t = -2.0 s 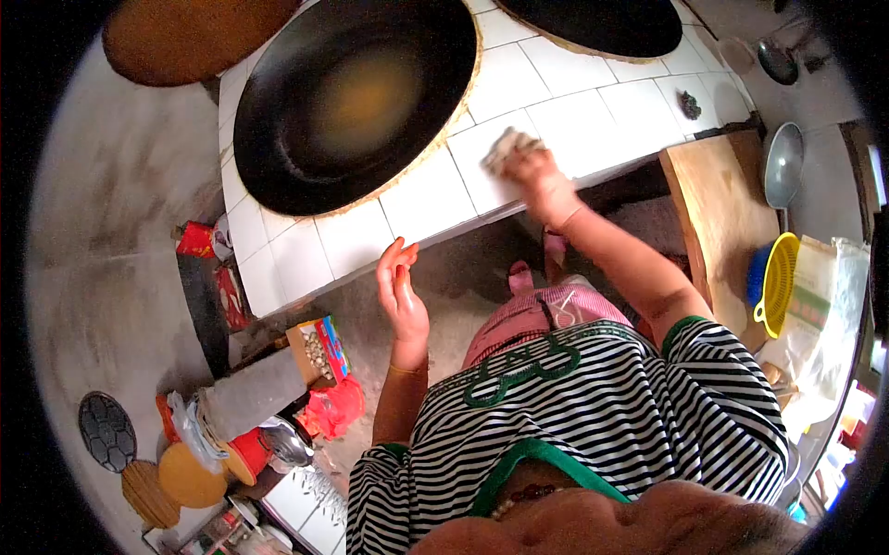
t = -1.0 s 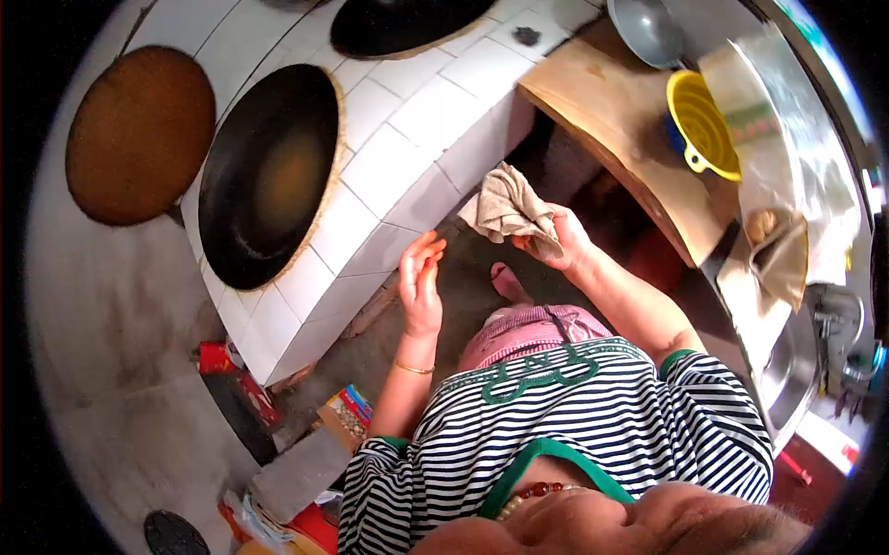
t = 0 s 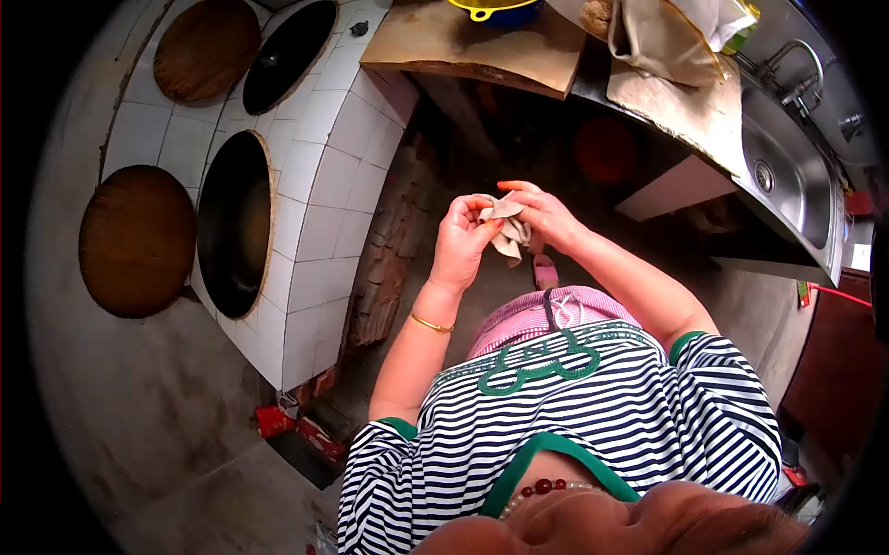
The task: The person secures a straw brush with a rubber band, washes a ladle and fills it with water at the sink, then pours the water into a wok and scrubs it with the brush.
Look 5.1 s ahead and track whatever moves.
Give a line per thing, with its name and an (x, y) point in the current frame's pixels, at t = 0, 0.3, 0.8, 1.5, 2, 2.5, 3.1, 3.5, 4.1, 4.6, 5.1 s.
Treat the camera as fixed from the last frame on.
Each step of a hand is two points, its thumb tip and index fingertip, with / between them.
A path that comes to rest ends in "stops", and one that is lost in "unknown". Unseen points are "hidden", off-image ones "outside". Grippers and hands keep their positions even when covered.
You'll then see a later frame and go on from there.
beige cleaning cloth: (507, 226) (509, 231) (562, 272) (763, 248) (775, 175) stops
straw brush: hidden hidden hidden hidden hidden hidden hidden hidden hidden (517, 133) (583, 162)
left hand: (495, 218)/(490, 202) (441, 293)/(437, 280) (528, 331)/(526, 318) (729, 269)/(728, 256) (732, 219)/(743, 214) (621, 206)/(615, 171) (445, 327)/(443, 324) (456, 333)/(456, 334) (436, 316)/(436, 318) (385, 315)/(389, 314) (379, 237)/(384, 229)
right hand: (513, 212)/(500, 207) (574, 217)/(554, 215) (656, 288)/(651, 285) (840, 267)/(840, 258) (837, 205)/(832, 192) (634, 231)/(628, 231) (496, 136)/(498, 139) (490, 103)/(497, 102) (496, 108)/(503, 104) (515, 123)/(518, 119) (575, 165)/(589, 156)

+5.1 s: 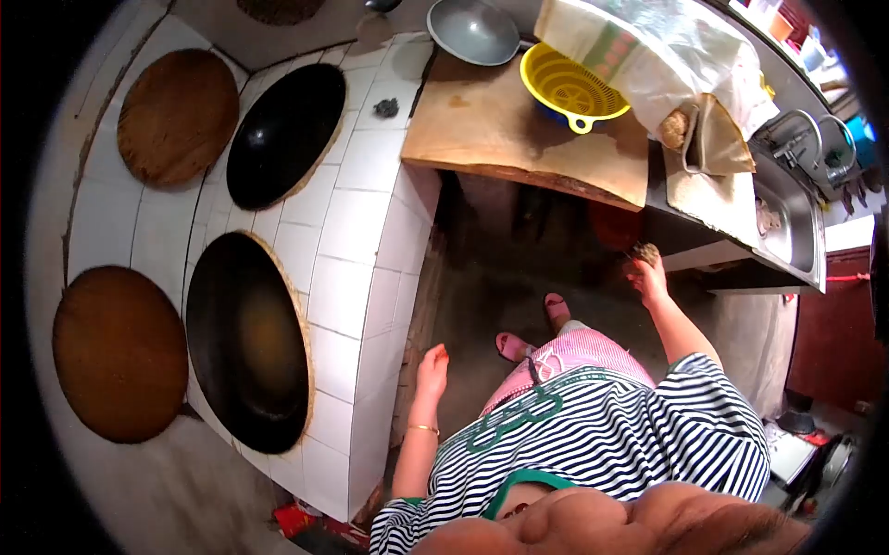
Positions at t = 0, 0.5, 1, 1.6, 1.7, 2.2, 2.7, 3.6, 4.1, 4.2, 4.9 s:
straw brush: (642, 257) (723, 299) (812, 292) (803, 157) outside (327, 87) (370, 70) (374, 72) (373, 59) (345, 54) (305, 111)
large metal ladle with brown handle: (474, 29) (474, 29) (458, 28) (275, 152) (272, 183) (270, 216) (243, 200) (252, 139) (282, 116) (275, 114) (199, 235)
left hand: (442, 356)/(442, 345) (482, 91)/(483, 94) (464, 58)/(476, 62) (257, 197)/(268, 203) (252, 226)/(261, 234) (304, 275)/(300, 280) (280, 276)/(282, 268) (262, 179)/(256, 181) (291, 157)/(289, 160) (286, 156)/(284, 160) (237, 287)/(240, 289)
right hand: (637, 262)/(644, 248) (735, 294)/(740, 295) (816, 281)/(827, 303) (784, 154)/(817, 126) (698, 100)/(730, 58) (360, 135)/(347, 99) (430, 103)/(414, 88) (412, 94)/(400, 63) (404, 79)/(395, 54) (378, 69)/(368, 45) (327, 116)/(317, 96)

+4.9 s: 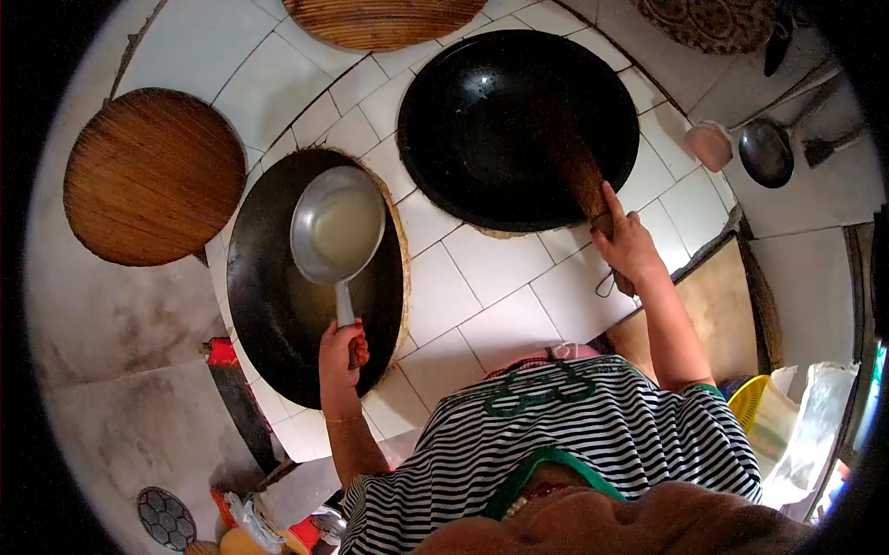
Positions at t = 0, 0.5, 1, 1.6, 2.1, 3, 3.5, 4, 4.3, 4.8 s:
straw brush: (585, 187) (596, 197) (627, 192) (612, 177) (607, 156) (592, 153) (582, 163) (654, 212) (667, 274) (653, 320)
large metal ladle with brown handle: (338, 225) (314, 288) (399, 151) (503, 163) stops
left hand: (356, 325)/(356, 321) (336, 345)/(344, 339) (404, 257)/(408, 256) (484, 221)/(475, 199) (592, 264)/(582, 253) (560, 254)/(563, 258) (557, 227)/(560, 225) (600, 281)/(600, 284) (616, 331)/(617, 333) (607, 367)/(605, 371)
right hand: (602, 237)/(612, 187) (607, 222)/(610, 187) (648, 199)/(620, 193) (633, 194)/(601, 176) (621, 206)/(576, 186) (610, 219)/(586, 173) (604, 219)/(572, 178) (651, 268)/(621, 233) (651, 333)/(636, 294) (632, 375)/(630, 328)

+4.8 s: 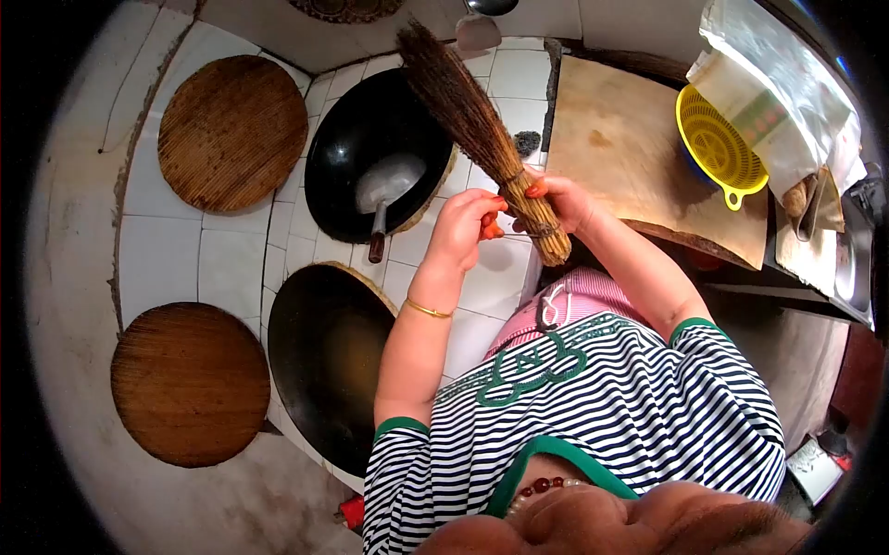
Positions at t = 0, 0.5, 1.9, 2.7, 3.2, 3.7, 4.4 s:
straw brush: (486, 143) (471, 157) (491, 122) (485, 131) (482, 140) (472, 140) (477, 134)
left hand: (496, 201)/(502, 205) (509, 192)/(509, 196) (501, 184)/(499, 182) (500, 186)/(488, 180) (499, 181)/(504, 179) (496, 183)/(498, 177) (490, 185)/(484, 173)
right hand: (530, 189)/(501, 169) (526, 203)/(494, 175) (526, 155)/(494, 163) (513, 158)/(492, 177) (505, 166)/(488, 177) (500, 157)/(475, 164) (499, 175)/(471, 157)

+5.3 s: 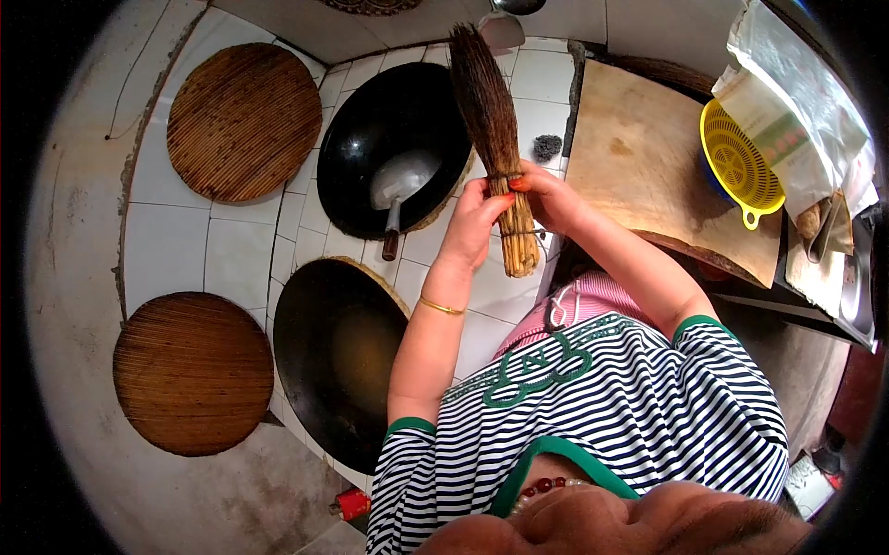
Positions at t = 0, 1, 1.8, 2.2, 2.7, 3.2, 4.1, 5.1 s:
straw brush: (496, 146) (527, 173) (547, 188) (554, 174) (566, 173) (680, 280) hidden hidden
left hand: (506, 195)/(506, 181) (515, 223)/(517, 207) (518, 214)/(517, 202) (516, 205)/(503, 191) (515, 216)/(482, 200) (704, 296)/(713, 280) (713, 345)/(709, 342) (858, 319)/(859, 314)
right hand: (516, 181)/(494, 166) (523, 213)/(512, 202) (655, 258)/(640, 238) (724, 321)/(718, 300) (778, 337)/(773, 322) (719, 421)/(717, 422) (727, 434)/(726, 431) (786, 409)/(785, 407)

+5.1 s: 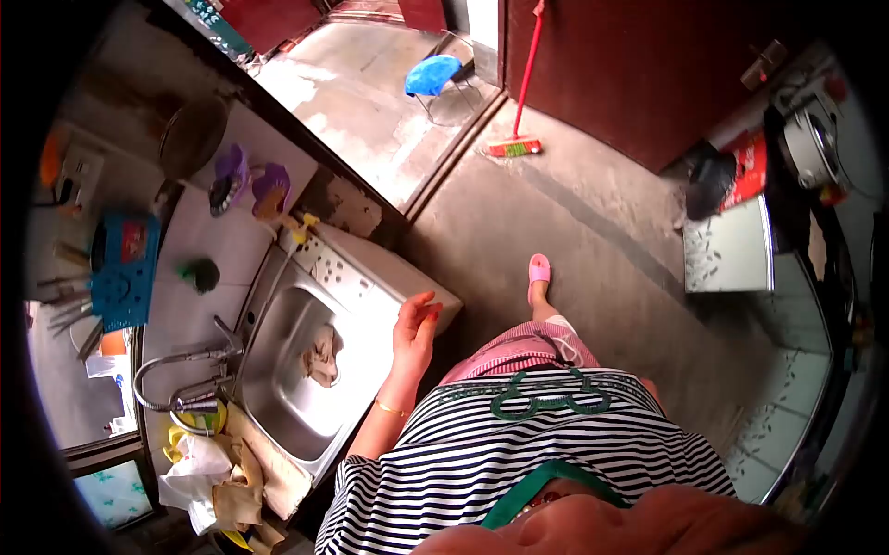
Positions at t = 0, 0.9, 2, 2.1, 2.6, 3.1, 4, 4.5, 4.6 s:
left hand: (433, 315)/(431, 295) (366, 122)/(365, 123) (265, 96)/(264, 101) (256, 105)/(255, 110) (218, 97)/(217, 100) (229, 149)/(227, 153) (204, 101)/(205, 102) (205, 94)/(206, 96) (204, 92)/(205, 94)
right hand: (633, 380)/(633, 372) (551, 97)/(550, 95) (350, 31)/(349, 34) (351, 37)/(352, 39) (348, 44)/(349, 46) (261, 48)/(263, 49) (242, 19)/(244, 18) (217, 6)/(216, 4) (217, 7)/(216, 5)

